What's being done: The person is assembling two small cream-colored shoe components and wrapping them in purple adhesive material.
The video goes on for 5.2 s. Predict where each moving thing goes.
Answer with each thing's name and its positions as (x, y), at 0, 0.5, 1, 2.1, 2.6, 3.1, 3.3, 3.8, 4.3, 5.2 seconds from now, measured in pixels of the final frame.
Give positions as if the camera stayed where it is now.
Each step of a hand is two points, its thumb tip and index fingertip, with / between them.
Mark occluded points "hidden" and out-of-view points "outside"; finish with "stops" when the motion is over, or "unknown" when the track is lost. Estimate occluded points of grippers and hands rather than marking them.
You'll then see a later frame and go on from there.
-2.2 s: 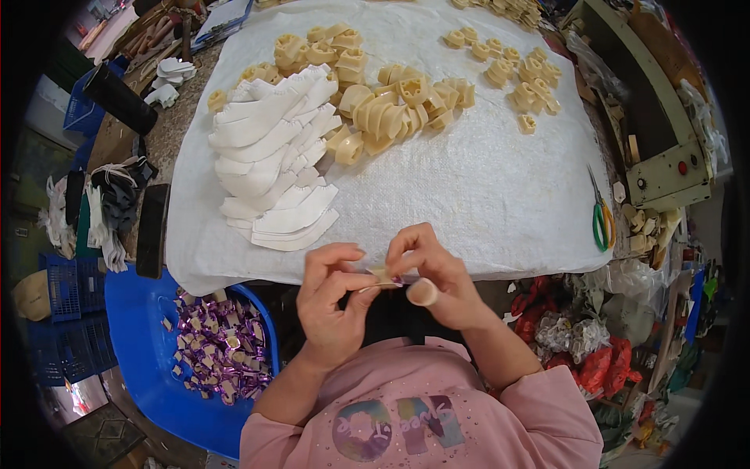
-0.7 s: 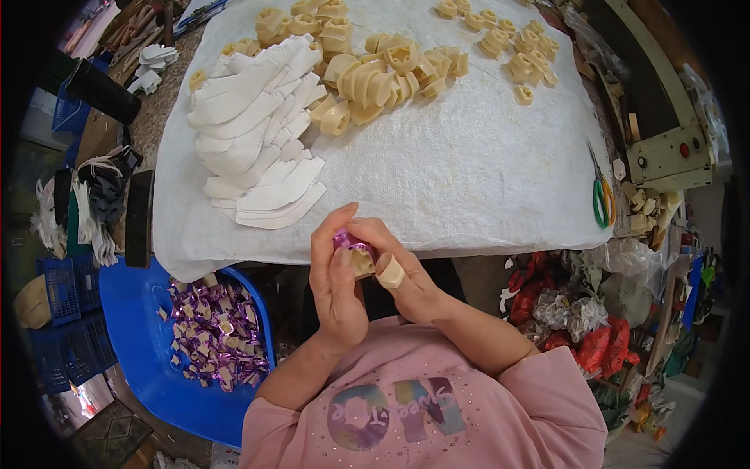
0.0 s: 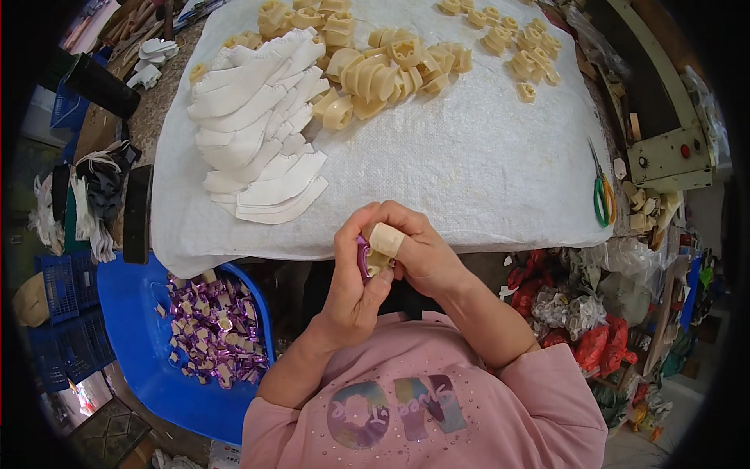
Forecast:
cream heel with purple wrap: (373, 259) (363, 242) (378, 250) (373, 243) (253, 255) hidden hidden hidden hidden hidden
white-backed purple wrapping strip: hidden hidden hidden hidden (289, 191) (289, 191) (288, 203) (307, 194) (321, 187) (331, 213)
left hand: (384, 268)/(363, 205) (392, 288)/(347, 199) (378, 266)/(368, 226) (396, 243)/(360, 232) (267, 257)/(236, 248) (203, 290)/(179, 278) (277, 249)/(274, 234) (306, 228)/(310, 214) (310, 229)/(314, 212) (316, 212)/(343, 189)
right hand: (373, 228)/(354, 232) (379, 232)/(372, 209) (395, 216)/(386, 232) (394, 225)/(373, 216) (357, 213)/(348, 190) (319, 193)/(304, 186) (313, 196)/(304, 192) (326, 188)/(313, 179) (341, 178)/(323, 160) (460, 115)/(469, 75)

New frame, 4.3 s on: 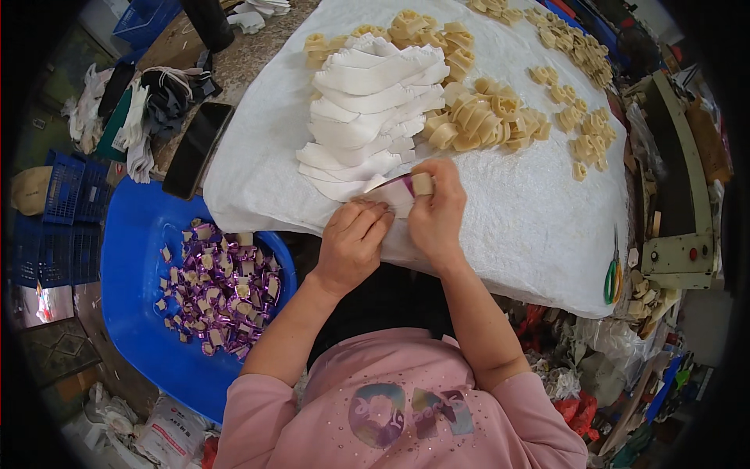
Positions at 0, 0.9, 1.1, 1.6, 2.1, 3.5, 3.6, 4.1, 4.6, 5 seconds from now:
cream plastic heel block: hidden hidden hidden (522, 175) (497, 197) (538, 204) (538, 212) (463, 265) (457, 269) (452, 257)
cream plastic heel block: hidden hidden hidden (520, 186) (497, 211) stops
cream plastic heel block: hidden hidden hidden (518, 193) (495, 219) stops
white-backed purple wrapping strip: (391, 195) (397, 221) (409, 231) (414, 233) (460, 253) (420, 222) (415, 223) (402, 241) (398, 253) (408, 248)
left hand: (376, 229)/(388, 215) (403, 215)/(426, 204) (417, 225)/(434, 221) (421, 229)/(438, 230) (468, 253)/(481, 248) (430, 222)/(444, 210) (423, 220)/(436, 204) (413, 235)/(436, 225) (426, 252)/(448, 238) (422, 249)/(438, 227)
right hand: (421, 193)/(415, 172) (528, 174)/(546, 145) (541, 151)/(550, 104) (518, 182)/(527, 167) (508, 216)/(516, 197) (536, 215)/(545, 198) (538, 217)/(546, 202) (463, 266)/(483, 248) (456, 266)/(477, 259) (456, 262)/(468, 253)

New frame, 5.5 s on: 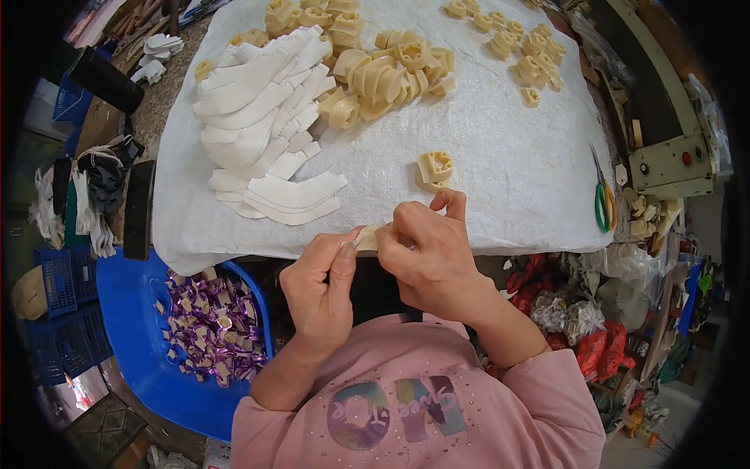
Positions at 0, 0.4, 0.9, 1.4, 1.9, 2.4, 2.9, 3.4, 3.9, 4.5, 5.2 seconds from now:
cream plastic heel block: (373, 238) (374, 232) (374, 257) (338, 234) (388, 271) (381, 256) (380, 274) (382, 256) (390, 263) (382, 264) (409, 332)
white-backed purple wrapping strip: (361, 249) (366, 249) (362, 233) (358, 217) (398, 248) (389, 248) (374, 274) (364, 249) (375, 254) (366, 258) (410, 342)
left hand: (348, 245)/(356, 231) (354, 255)/(357, 230) (380, 256)/(366, 257) (338, 253)/(337, 250) (373, 279)/(376, 279) (373, 268)/(375, 266) (382, 276)/(373, 284) (372, 251)/(366, 242) (381, 259)/(371, 254) (372, 263)/(382, 214) (400, 329)/(398, 257)
right hand: (395, 255)/(389, 253) (395, 242)/(385, 232) (389, 274)/(377, 265) (374, 275)/(373, 252) (429, 246)/(407, 241) (402, 258)/(385, 245) (391, 270)/(378, 238) (389, 248)/(383, 233) (386, 256)/(396, 243) (386, 280)/(381, 232) (393, 304)/(382, 297)

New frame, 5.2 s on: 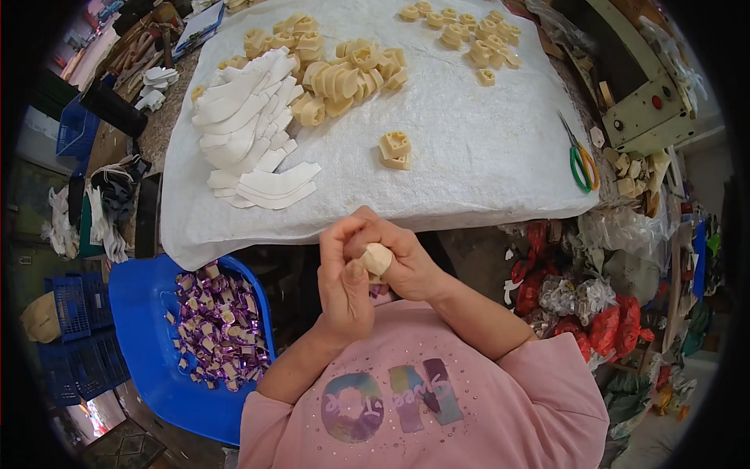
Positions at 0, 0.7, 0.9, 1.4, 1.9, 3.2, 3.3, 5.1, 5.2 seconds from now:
cream plastic heel block: (375, 281) (343, 245) (340, 247) (353, 253) (350, 252) hidden hidden hidden hidden
white-backed purple wrapping strip: (377, 291) (333, 256) (326, 243) (347, 271) (357, 270) hidden hidden hidden hidden
white-backed purple wrapping strip: (280, 182) (280, 182) (280, 182) (280, 182) (280, 182) (280, 182) (280, 182) (408, 167) (391, 167)
white-backed purple wrapping strip: hidden hidden hidden hidden hidden (268, 197) (268, 197) (360, 177) (362, 193)
left hand: (356, 264)/(358, 214) (299, 239)/(321, 190) (321, 271)/(315, 195) (356, 265)/(342, 227) (369, 256)/(338, 231) (198, 307)/(177, 295) (203, 294)/(185, 282) (251, 184)/(249, 173) (246, 186)/(244, 173)
right hand: (358, 256)/(350, 255) (364, 240)/(339, 213) (357, 238)/(354, 208) (361, 219)/(360, 232) (364, 225)/(352, 229) (297, 185)/(288, 168) (294, 183)/(284, 167) (426, 139)/(433, 135) (409, 142)/(415, 134)

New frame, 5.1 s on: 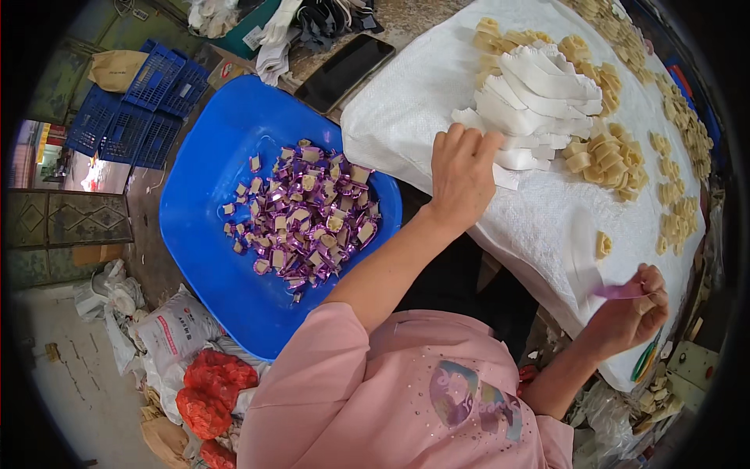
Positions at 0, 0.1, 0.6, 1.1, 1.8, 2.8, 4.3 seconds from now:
cream plastic heel block: (604, 244) (604, 244) (604, 244) (604, 244) hidden hidden (619, 297)
white-backed purple wrapping strip: (618, 291) (610, 278) (607, 296) (610, 292) (550, 234) (601, 221) (561, 249)
white-backed purple wrapping strip: (582, 256) (573, 267) (563, 280) (521, 185) (515, 177) stops
left hand: (495, 158)/(506, 150) (489, 154)/(502, 146) (566, 241)/(568, 216) (502, 167)/(513, 146) (556, 239)/(561, 246) (604, 230)/(609, 237) (558, 237)/(566, 231)
right hand: (640, 288)/(642, 288) (631, 277)/(636, 275) (632, 301)/(634, 293) (639, 287)/(641, 286) (594, 247)/(602, 221) (607, 255)/(613, 233) (618, 312)/(630, 289)

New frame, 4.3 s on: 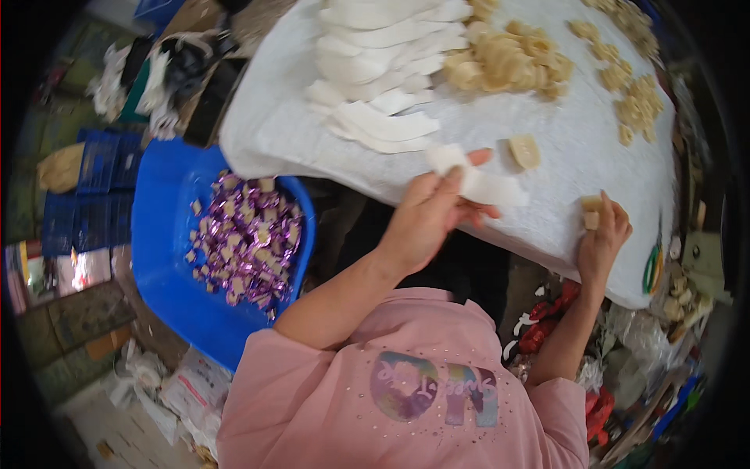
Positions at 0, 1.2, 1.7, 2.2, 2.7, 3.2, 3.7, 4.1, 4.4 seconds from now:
cream plastic heel block: (592, 206) (483, 221) (485, 209) (473, 200) (483, 216) (477, 223) (447, 175) (483, 235) (486, 224)
white-backed purple wrapping strip: (478, 178) (441, 184) (454, 176) (468, 208) (479, 209) (480, 215) (476, 160) (507, 217) (505, 218)
left hand: (459, 166)/(479, 155) (443, 196)/(478, 201) (448, 183)/(457, 174) (459, 199)/(463, 190) (477, 219)/(477, 203) (491, 216)/(482, 208) (448, 194)/(453, 188) (473, 237)/(476, 231) (473, 229)/(484, 224)
right hand: (598, 223)/(602, 193) (491, 217)/(516, 206) (493, 210)/(511, 198) (490, 227)/(489, 220) (495, 231)/(498, 216) (493, 238)/(491, 228) (485, 231)/(498, 198) (527, 226)/(508, 213) (517, 231)/(495, 215)

